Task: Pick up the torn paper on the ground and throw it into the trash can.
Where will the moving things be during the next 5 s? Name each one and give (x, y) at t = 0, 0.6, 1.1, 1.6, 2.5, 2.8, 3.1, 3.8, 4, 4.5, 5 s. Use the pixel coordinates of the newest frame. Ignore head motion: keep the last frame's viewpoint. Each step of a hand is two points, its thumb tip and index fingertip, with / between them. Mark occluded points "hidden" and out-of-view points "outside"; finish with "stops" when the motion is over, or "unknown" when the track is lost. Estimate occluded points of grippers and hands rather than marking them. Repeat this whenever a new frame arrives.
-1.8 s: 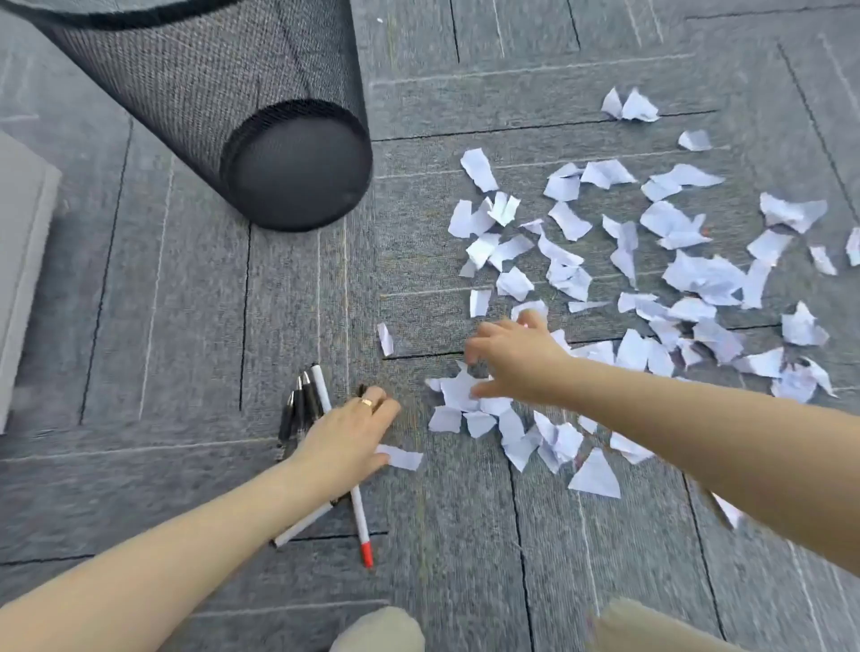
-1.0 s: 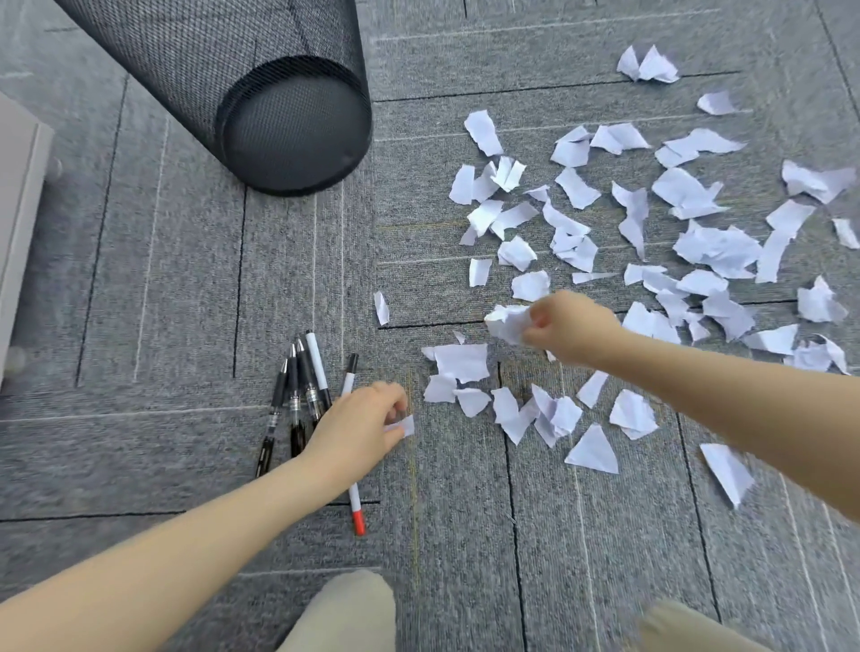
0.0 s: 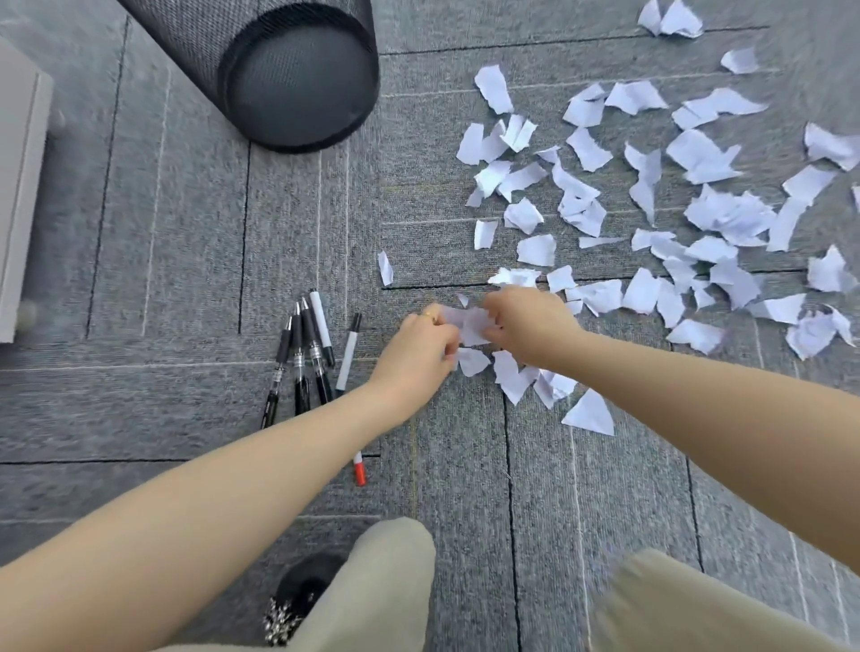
bunch of torn white paper: (447, 347) (499, 364) (523, 375) (516, 389) (544, 370) (534, 365) (513, 331) outside outside (285, 122) (285, 122)
bunch of torn white paper: (472, 324) (542, 355) (551, 378) (545, 376) (568, 403) (564, 398) (578, 380) outside outside (332, 107) (332, 107)
left hand: (455, 351)/(450, 357) (501, 367)/(492, 370) (529, 378)/(520, 374) (517, 408)/(526, 379) (548, 377)/(540, 384) (545, 368)/(546, 371) (523, 347)/(526, 337) outside outside outside (382, 261)/(407, 244)
right hand: (490, 321)/(497, 323) (558, 360)/(582, 368) (559, 384)/(564, 330) (555, 384)/(556, 373) (591, 418)/(601, 418) (595, 410)/(595, 381) (600, 396)/(621, 411) outside outside outside (526, 224)/(524, 230)

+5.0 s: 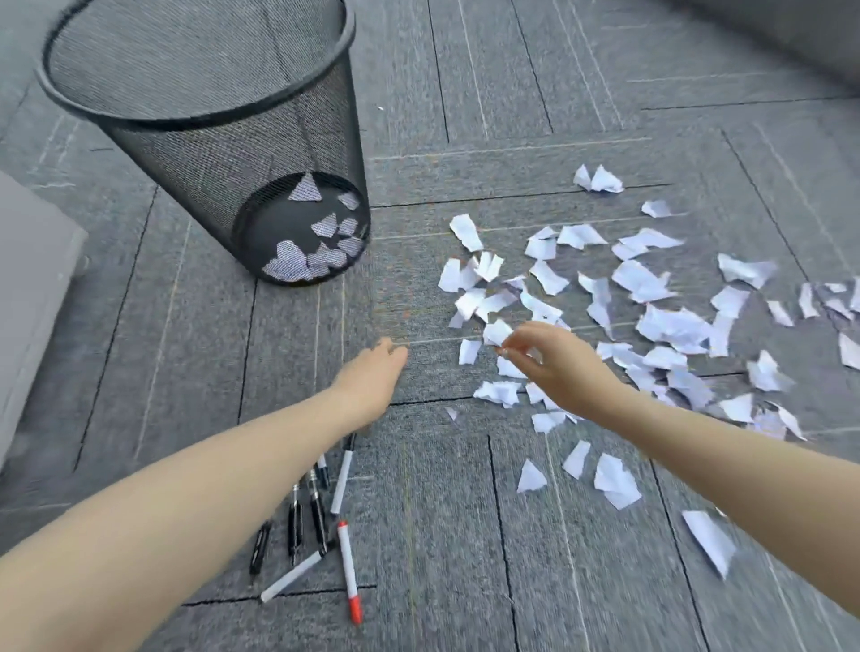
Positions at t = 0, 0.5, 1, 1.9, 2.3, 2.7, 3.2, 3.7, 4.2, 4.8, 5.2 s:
bunch of torn white paper: (391, 393) (403, 398) (454, 418) (452, 415) (447, 413) (495, 393) (513, 398) (508, 398) (543, 491) (591, 459) (585, 463)
bunch of torn white paper: hidden (549, 422) (545, 423) (540, 393) (539, 395) (605, 375) (582, 405) (572, 407) (616, 440) (615, 484) (608, 484)
left hand: (376, 381)/(398, 363) (404, 391)/(405, 394) (451, 414)/(450, 416) (453, 407)/(448, 405) (429, 394)/(439, 400) (488, 383)/(486, 382) (490, 379)/(504, 382) (487, 387)/(491, 387) (532, 482)/(532, 490) (590, 464)/(598, 427) (579, 460)/(576, 464)
right hand: (504, 348)/(502, 352) (549, 415)/(547, 402) (547, 415)/(545, 406) (538, 396)/(538, 397) (538, 391)/(540, 385) (597, 369)/(600, 379) (575, 409)/(583, 407) (579, 398)/(574, 388) (609, 454)/(620, 461) (615, 487)/(614, 467) (623, 484)/(617, 473)

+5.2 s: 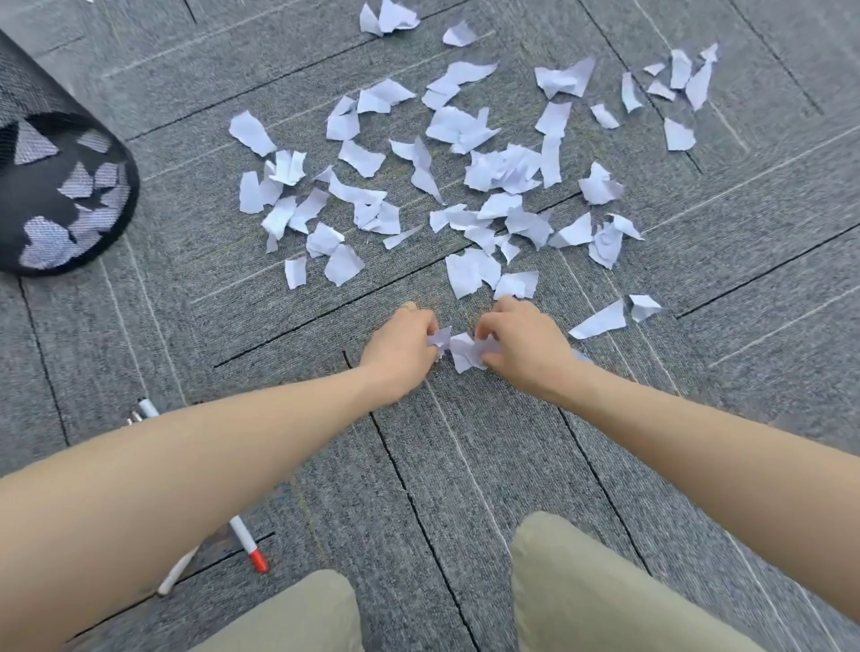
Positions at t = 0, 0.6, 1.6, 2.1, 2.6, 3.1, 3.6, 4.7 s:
bunch of torn white paper: (441, 340) (467, 328) (576, 352) (579, 377) (482, 258) (446, 251) (398, 232) outside
bunch of torn white paper: (470, 351) (485, 346) (609, 322) (604, 327) (599, 326) (654, 296) (644, 301) outside
left hand: (438, 339)/(433, 344) (477, 337)/(470, 339) (573, 355)/(566, 356) (588, 363)/(582, 355) (481, 260)/(480, 239) (441, 254)/(437, 256) (388, 228)/(382, 232) outside
right hand: (482, 346)/(478, 337) (487, 347)/(485, 334) (601, 327)/(604, 314) (602, 319)/(601, 308) (594, 324)/(600, 311) (640, 304)/(649, 314) (640, 306)/(653, 312) outside

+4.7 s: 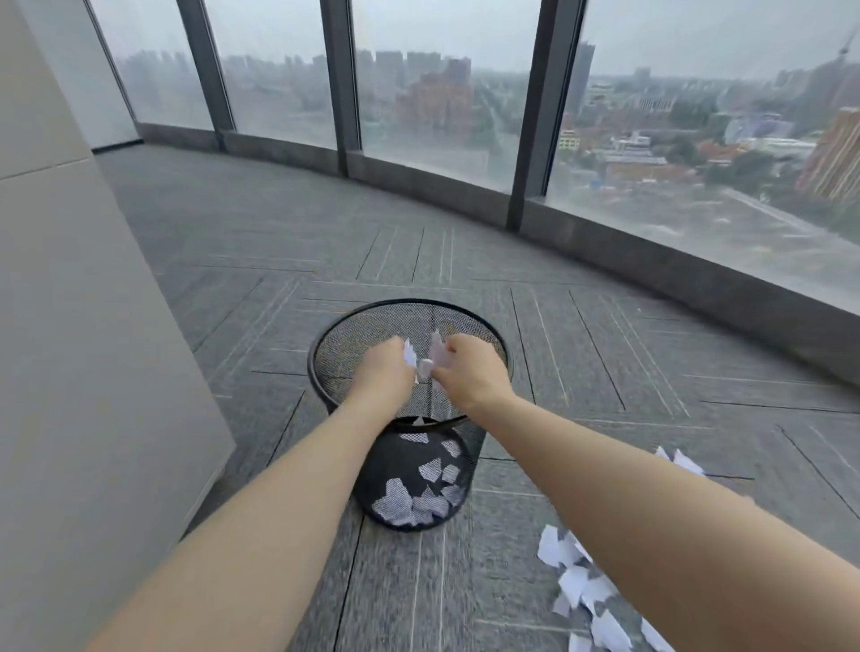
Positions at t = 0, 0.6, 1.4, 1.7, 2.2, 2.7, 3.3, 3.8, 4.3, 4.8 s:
bunch of torn white paper: outside outside outside (619, 651) (603, 637) (609, 637) (619, 631) (611, 632) (609, 632) (579, 581)
bunch of torn white paper: (663, 634) (663, 634) (662, 631) (680, 647) (717, 651) outside stops
left hand: (410, 356)/(402, 358) (596, 382)/(596, 388) (625, 651)/(608, 620) outside/(609, 642) (591, 651)/(582, 649) outside/(590, 637) (609, 625)/(608, 632) (595, 636)/(604, 636) (595, 640)/(602, 631) (581, 592)/(567, 581)
right hand: (433, 359)/(444, 369) (611, 402)/(609, 407) (667, 638)/(666, 616) (686, 647)/(689, 651) (721, 645)/outside outside outside outside outside outside

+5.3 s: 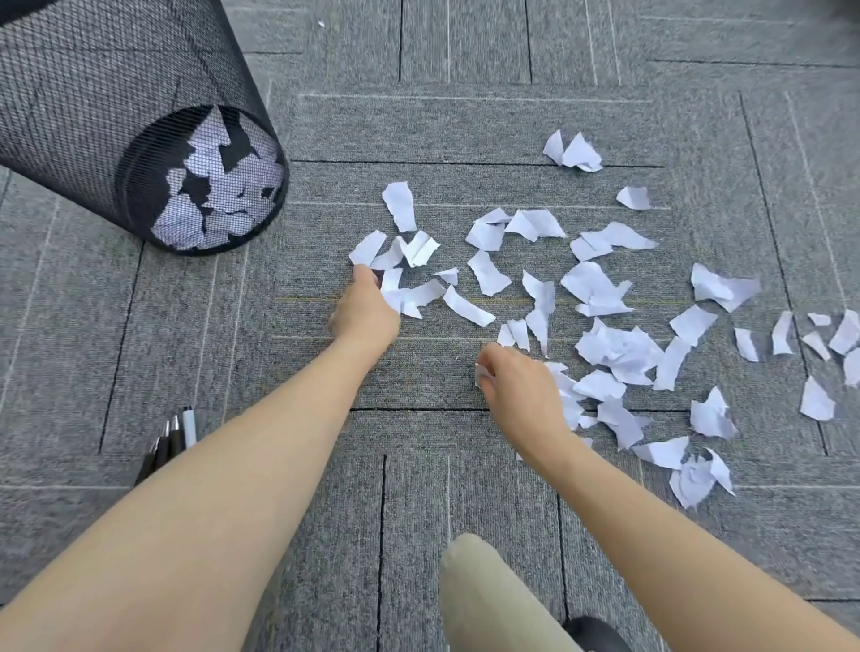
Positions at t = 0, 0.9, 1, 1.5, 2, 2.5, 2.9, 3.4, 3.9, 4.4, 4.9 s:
black mesh trash can: (141, 114) (141, 114) (141, 114) (141, 114) (141, 114) (141, 114) outside (102, 66) (144, 79) stops
bunch of torn white paper: (399, 294) (434, 299) (432, 302) (372, 295) outside outside hidden hidden hidden hidden hidden
bunch of torn white paper: (481, 372) (506, 337) (510, 340) (520, 338) (504, 317) outside hidden hidden hidden hidden hidden
bunch of torn white paper: (374, 250) (374, 250) (374, 250) (374, 250) (374, 250) (374, 250) (374, 250) (374, 250) (374, 250) (399, 229) (402, 214)
bunch of torn white paper: (419, 249) (419, 249) (419, 249) (419, 249) (419, 249) (419, 249) (419, 249) (419, 249) (419, 249) (422, 250) (477, 272)
left hand: (389, 307)/(376, 286) (409, 302)/(417, 309) (402, 305)/(413, 308) (368, 307)/(377, 284) outside outside outside/(63, 7) (180, 71)/(168, 64) (380, 293)/(377, 263) (402, 279)/(399, 233) (389, 215)/(405, 221)
right hand: (483, 363)/(485, 366) (502, 334)/(509, 341) (506, 335)/(505, 340) (523, 344)/(511, 327) (493, 326)/(485, 334) outside (95, 26)/(89, 12) (449, 227)/(444, 224) (424, 268)/(425, 230) (437, 254)/(427, 258) (494, 271)/(478, 280)

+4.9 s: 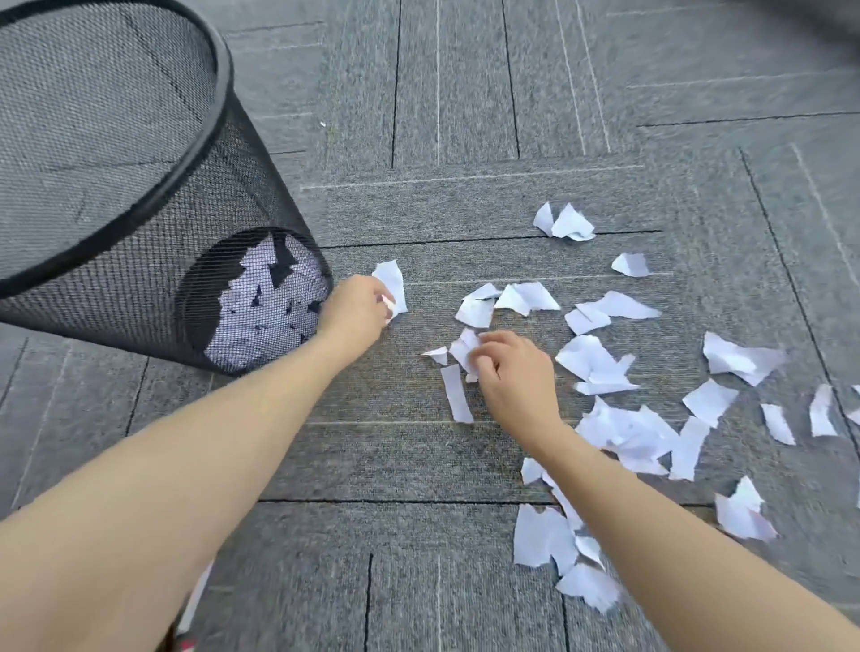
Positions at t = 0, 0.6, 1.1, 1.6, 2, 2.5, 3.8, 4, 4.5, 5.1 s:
bunch of torn white paper: (387, 298) (392, 290) (375, 310) (382, 341) (394, 342) (408, 303) (453, 368) (448, 365) (403, 373) outside
bunch of torn white paper: (466, 351) (467, 360) (467, 360) (470, 359) (456, 391) (457, 382) (488, 339) (481, 311) (477, 316) (148, 11)
left hand: (375, 300)/(392, 304) (397, 285)/(389, 293) (373, 297)/(366, 302) (388, 336)/(393, 339) (384, 339)/(379, 322) (405, 299)/(405, 316) (424, 367)/(440, 366) (425, 374)/(436, 363) (381, 386)/(395, 372) outside
right hand: (481, 352)/(468, 358) (457, 348)/(475, 369) (455, 346)/(474, 368) (465, 344)/(481, 367) (448, 395)/(465, 376) (453, 387)/(463, 379) (481, 325)/(483, 325) (479, 300)/(484, 280) (484, 296)/(477, 291) outside

